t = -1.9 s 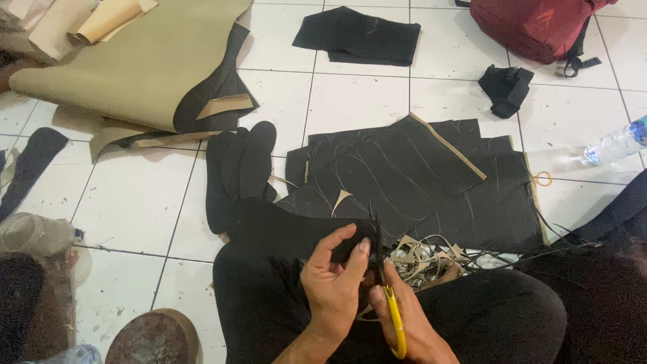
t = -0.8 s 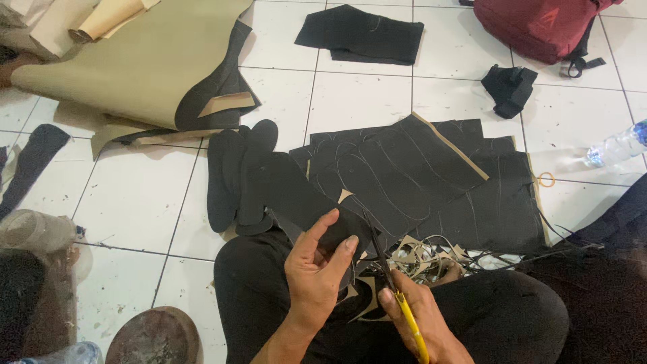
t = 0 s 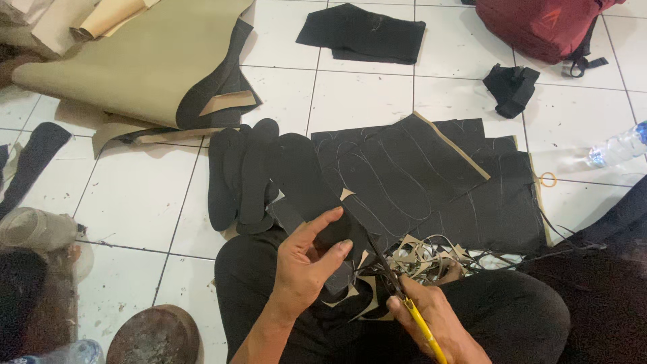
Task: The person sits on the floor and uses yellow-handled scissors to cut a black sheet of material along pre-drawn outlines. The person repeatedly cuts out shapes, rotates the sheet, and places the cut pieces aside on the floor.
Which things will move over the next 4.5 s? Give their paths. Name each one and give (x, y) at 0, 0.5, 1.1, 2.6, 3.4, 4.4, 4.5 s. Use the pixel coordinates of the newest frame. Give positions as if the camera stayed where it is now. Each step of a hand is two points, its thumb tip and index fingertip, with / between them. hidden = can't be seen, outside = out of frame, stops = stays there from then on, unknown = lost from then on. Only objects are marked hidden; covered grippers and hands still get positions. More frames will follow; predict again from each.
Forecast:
yellow-handled scissors: (401, 294) (398, 295) (402, 297) (414, 278) (380, 329) (389, 310) (390, 312)
black sheet with drawn outlines: (401, 175) (401, 175) (401, 175) (390, 193) (356, 178) (374, 211) (374, 211)
black insole cutout: (315, 196) (319, 193) (322, 196) (258, 163) stops
left hand: (346, 250)/(340, 216) (353, 258)/(352, 225) (350, 260)/(350, 227) (335, 243)/(315, 221) (318, 218)/(309, 176) (337, 256)/(332, 209) (338, 257)/(331, 211)
right hand: (390, 303)/(409, 313) (386, 308)/(395, 308) (391, 305)/(403, 317) (401, 275)/(396, 292) (377, 337)/(369, 321) (387, 324)/(382, 295) (382, 316)/(368, 327)

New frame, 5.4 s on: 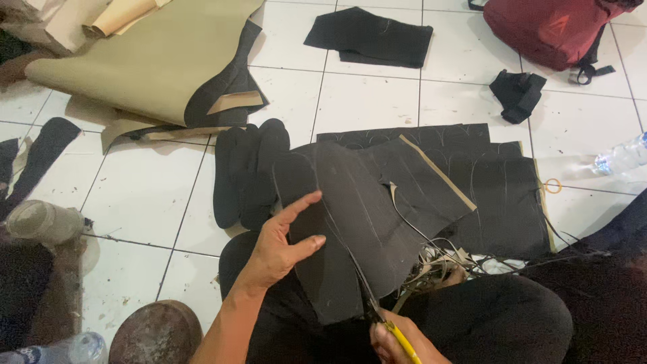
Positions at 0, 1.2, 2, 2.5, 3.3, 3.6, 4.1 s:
yellow-handled scissors: (382, 317) (382, 312) (375, 311) hidden hidden hidden (362, 276)
black sheet with drawn outlines: (370, 214) (370, 215) (376, 214) (390, 204) (388, 203) (386, 203) (379, 201)
black insole cutout: hidden hidden hidden (338, 281) (347, 290) (347, 291) (337, 300)
left hand: (322, 242)/(321, 201) (326, 249)/(330, 206) (328, 249)/(330, 213) (332, 250)/(329, 207) (337, 258)/(335, 217) (336, 260)/(333, 218) (326, 271)/(324, 241)
right hand: (377, 325)/(377, 348) (371, 319)/(386, 338) (366, 326)/(377, 326) unknown

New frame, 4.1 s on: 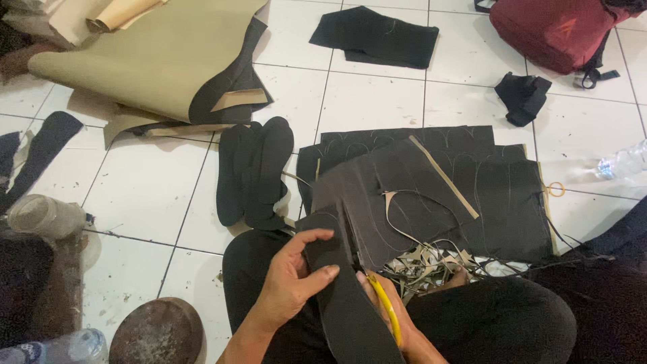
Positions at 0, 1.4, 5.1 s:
yellow-handled scissors: (368, 277) (391, 309) hidden
black insole cutout: (346, 299) (343, 215) (381, 296)
left hand: (335, 271)/(333, 240) (356, 266)/(353, 228) (376, 269)/(375, 226)
right hand: (359, 283)/(352, 285) (380, 312)/(355, 290) outside/(390, 329)

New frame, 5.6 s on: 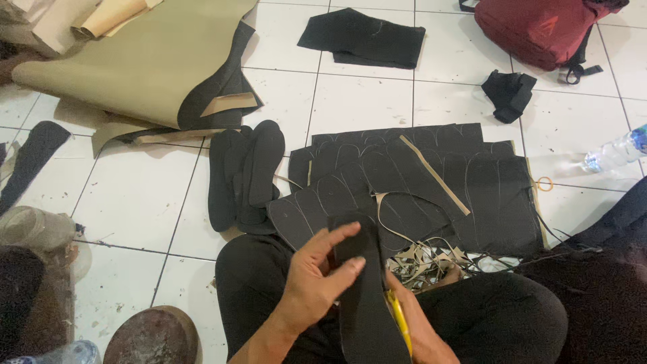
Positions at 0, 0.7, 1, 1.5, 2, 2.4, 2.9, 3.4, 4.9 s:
yellow-handled scissors: (393, 303) (398, 289) (403, 293) (410, 295) (415, 300) (401, 283) (392, 289) (398, 288) (390, 287)
black insole cutout: (365, 303) (346, 308) (334, 311) (316, 311) (296, 314) (301, 243) (287, 273) (286, 260) (314, 202)
left hand: (361, 266)/(361, 231) (353, 275)/(360, 240) (347, 277)/(357, 242) (338, 277)/(352, 242) (328, 278)/(351, 252) (354, 269)/(361, 263) (364, 249)/(362, 252) (363, 252)/(362, 271) (367, 246)/(352, 227)
right hand: (368, 299)/(359, 263) (384, 294)/(370, 279) (387, 299)/(389, 304) (398, 304)/(410, 311) (402, 309)/(408, 319) (385, 289)/(386, 302) (378, 297)/(371, 291) (382, 290)/(357, 265) (375, 292)/(359, 258)

